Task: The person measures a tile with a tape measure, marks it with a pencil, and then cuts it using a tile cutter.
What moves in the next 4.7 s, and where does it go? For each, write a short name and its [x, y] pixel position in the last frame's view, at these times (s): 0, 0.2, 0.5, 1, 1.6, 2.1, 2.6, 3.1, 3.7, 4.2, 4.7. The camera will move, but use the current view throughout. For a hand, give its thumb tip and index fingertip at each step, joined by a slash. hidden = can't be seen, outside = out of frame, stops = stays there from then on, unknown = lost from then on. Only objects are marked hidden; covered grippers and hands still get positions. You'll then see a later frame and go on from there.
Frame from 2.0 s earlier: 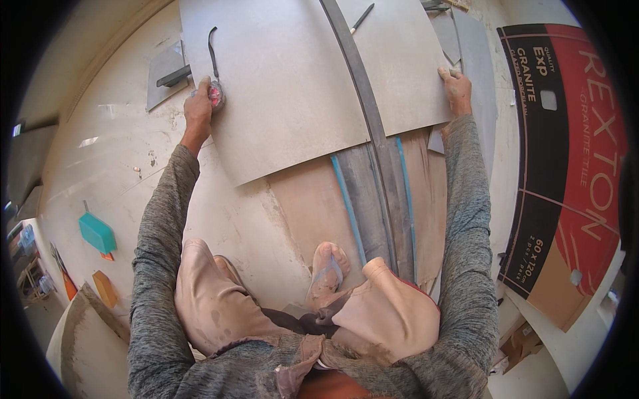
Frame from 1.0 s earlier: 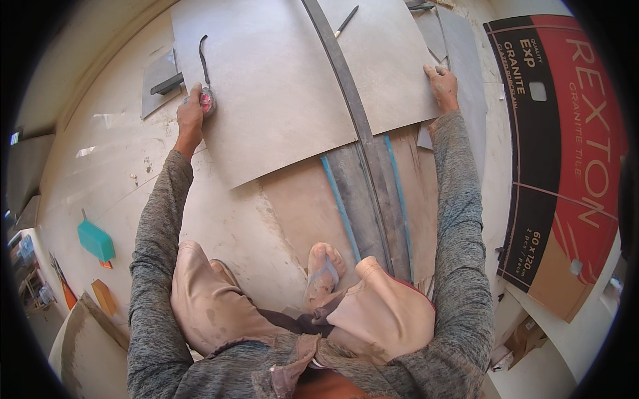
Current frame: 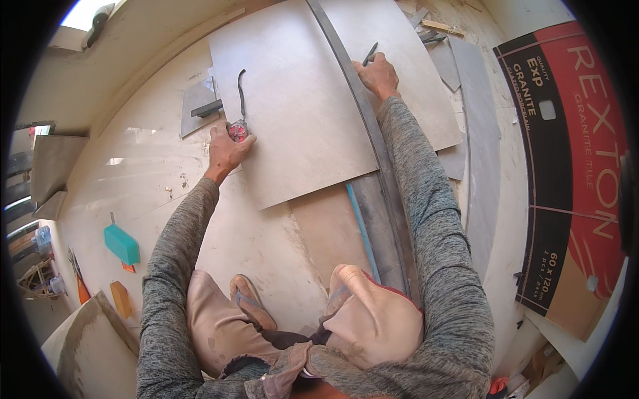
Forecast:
red and black tape measure: [238, 132] [250, 159] [287, 237] [290, 257] [292, 249] stops
black pencil: [370, 54] [371, 54] [401, 63] [324, 238] [329, 244] stops
tile cutter sliding lever with teal grip: hidden hidden hidden hidden [429, 339] [425, 342] [436, 283] [433, 243] [428, 223] [427, 221] [426, 219]
left hand: [252, 138]/[227, 125] [261, 169]/[242, 146] [287, 251]/[288, 220] [287, 269]/[296, 245] [308, 238]/[312, 222] [333, 246]/[336, 233] [387, 241]/[382, 209] [387, 209]/[383, 194] [377, 180]/[371, 176] [373, 182]/[371, 177] [371, 189]/[372, 180]
right hand: [355, 65]/[375, 61] [364, 66]/[377, 64] [398, 81]/[401, 79] [332, 256]/[336, 246] [436, 327]/[450, 318] [421, 366]/[427, 364] [434, 340]/[446, 313] [443, 328]/[442, 315] [438, 301]/[433, 292] [435, 300]/[429, 297] [435, 304]/[430, 297]

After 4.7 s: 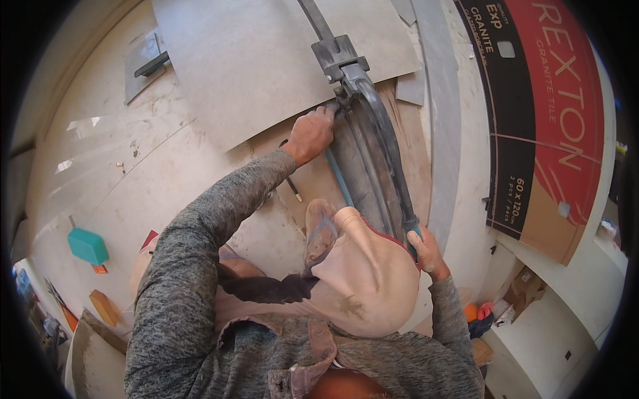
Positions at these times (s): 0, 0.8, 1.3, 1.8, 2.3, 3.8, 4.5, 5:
tile cutter sliding lever with teal grip: [389, 148] outside outside outside outside [397, 111] [401, 206] [401, 206]
left hand: [329, 123]/[329, 115] [152, 89]/[144, 97] [168, 88]/[153, 98] [170, 86]/[155, 95] [168, 88]/[154, 96] [169, 84]/[154, 92] [182, 65]/[174, 70] [205, 97]/[193, 93]
right hand: [412, 231]/[404, 225] outside/[316, 10] outside outside outside [449, 213]/[437, 210] [437, 235]/[439, 221] [408, 36]/[419, 35]

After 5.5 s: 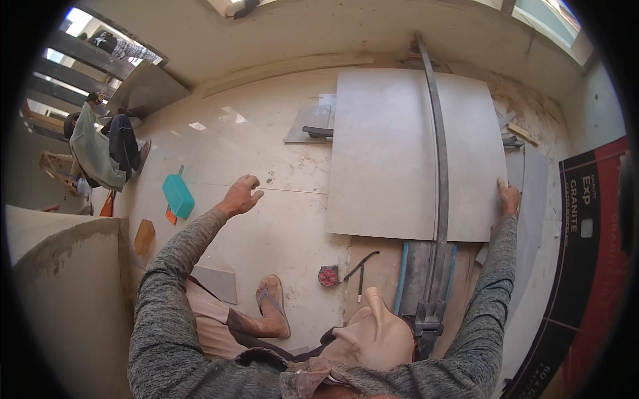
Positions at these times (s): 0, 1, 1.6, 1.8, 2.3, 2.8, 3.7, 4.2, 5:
light grey rectangular tile piece: [471, 158] [493, 161] [557, 182] [554, 188] [468, 107] [269, 164] [174, 270] [150, 294] [160, 294]
left hand: [261, 192]/[256, 185] [332, 171]/[327, 167] [521, 141]/[519, 156] [511, 151]/[526, 164] [353, 110]/[382, 121] [205, 188]/[224, 190] [190, 272]/[205, 273] [182, 302]/[193, 303] [176, 309]/[184, 312]
right hand: [500, 178]/[507, 186] [539, 180]/[533, 196] [609, 242]/[594, 252] [611, 263]/[597, 264] [571, 222]/[549, 207] [334, 150]/[335, 169] [213, 215]/[224, 217] [248, 215]/[255, 208] [279, 188]/[286, 182]

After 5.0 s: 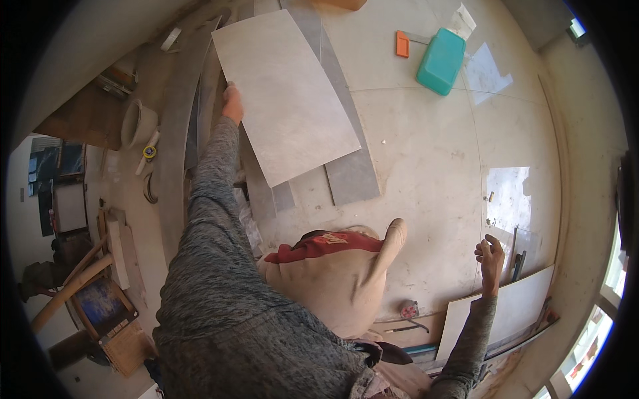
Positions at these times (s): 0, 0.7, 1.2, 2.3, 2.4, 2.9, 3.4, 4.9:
red and black tape measure: [409, 309] [409, 309] [409, 309] [409, 309] [409, 309] [409, 309] [404, 311] [398, 290]
black pencil: [401, 329] [401, 329] [401, 329] [401, 329] [401, 329] [408, 327] [413, 335] [452, 355]
light grey rectangular tile piece: [286, 96] [289, 94] [297, 101] [353, 126] [353, 126] hidden hidden hidden
left hand: [235, 83]/[234, 90] [238, 85]/[236, 91] [242, 90]/[238, 95] [312, 66]/[303, 63] [351, 73]/[343, 71] [483, 255]/[486, 245] [395, 303]/[405, 315] [458, 292]/[456, 285]
right hand: [485, 240]/[485, 236] [477, 245]/[477, 242] [467, 248]/[468, 246] [431, 328]/[432, 330] [408, 330]/[410, 334] [395, 322]/[394, 324] [404, 328]/[402, 325] [441, 349]/[442, 349]

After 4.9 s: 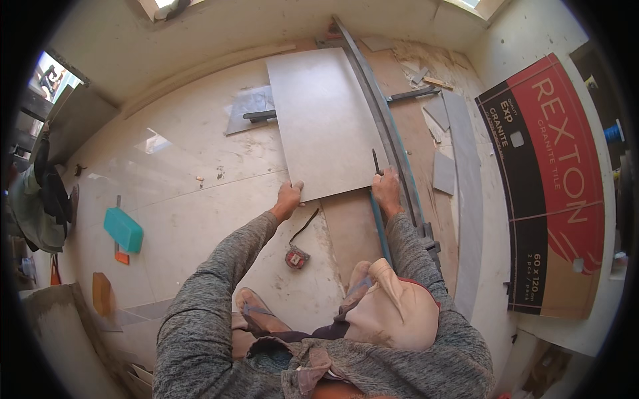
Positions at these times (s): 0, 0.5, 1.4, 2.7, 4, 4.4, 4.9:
black pencil: [376, 164] [375, 168] [356, 196] [316, 220] [330, 202] [338, 155] [324, 176]
large light grey tile: [324, 122] [321, 125] [314, 137] [302, 146] [289, 148] [293, 146] [292, 153]
left hand: [302, 181]/[300, 183] [297, 187]/[294, 186] [276, 200]/[271, 203] [240, 189]/[235, 187] [290, 237]/[285, 220] [273, 216]/[255, 213] [253, 215]/[232, 214]
right hand: [379, 176]/[382, 172] [377, 181]/[381, 177] [359, 210]/[361, 208] [318, 235]/[318, 237] [330, 212]/[328, 213] [337, 163]/[335, 166] [323, 184]/[320, 185]

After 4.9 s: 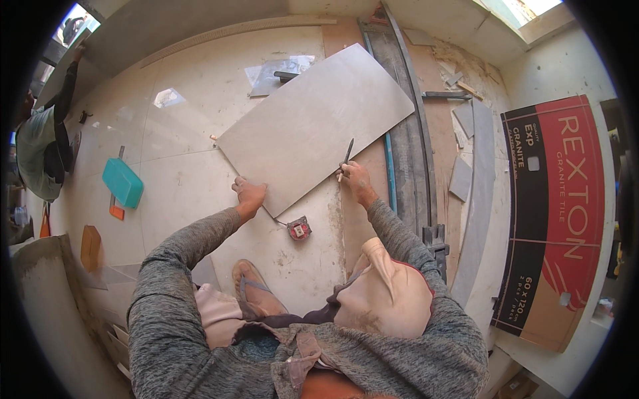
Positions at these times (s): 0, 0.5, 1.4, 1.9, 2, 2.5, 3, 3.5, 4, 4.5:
red and black tape measure: [299, 229] [299, 229] [257, 231] [224, 242] [231, 235] [297, 212] [339, 156] [364, 63] [358, 57] [356, 60]
black pencil: [346, 157] [336, 168] [327, 215] [322, 243] stops
left hand: [265, 184]/[243, 179] [271, 204]/[264, 182] [268, 238]/[270, 217] [247, 258]/[264, 239] [264, 252]/[267, 221] [303, 210]/[301, 202] [268, 153]/[266, 158] [210, 141]/[212, 146] stops
right hand: [343, 165]/[340, 165] [334, 176]/[330, 179] [309, 226]/[314, 212] [293, 225]/[291, 221] [290, 224]/[283, 222] [306, 202]/[296, 204] [346, 171]/[350, 148] [377, 79]/[373, 63] [371, 72]/[372, 61] [370, 76]/[371, 68]

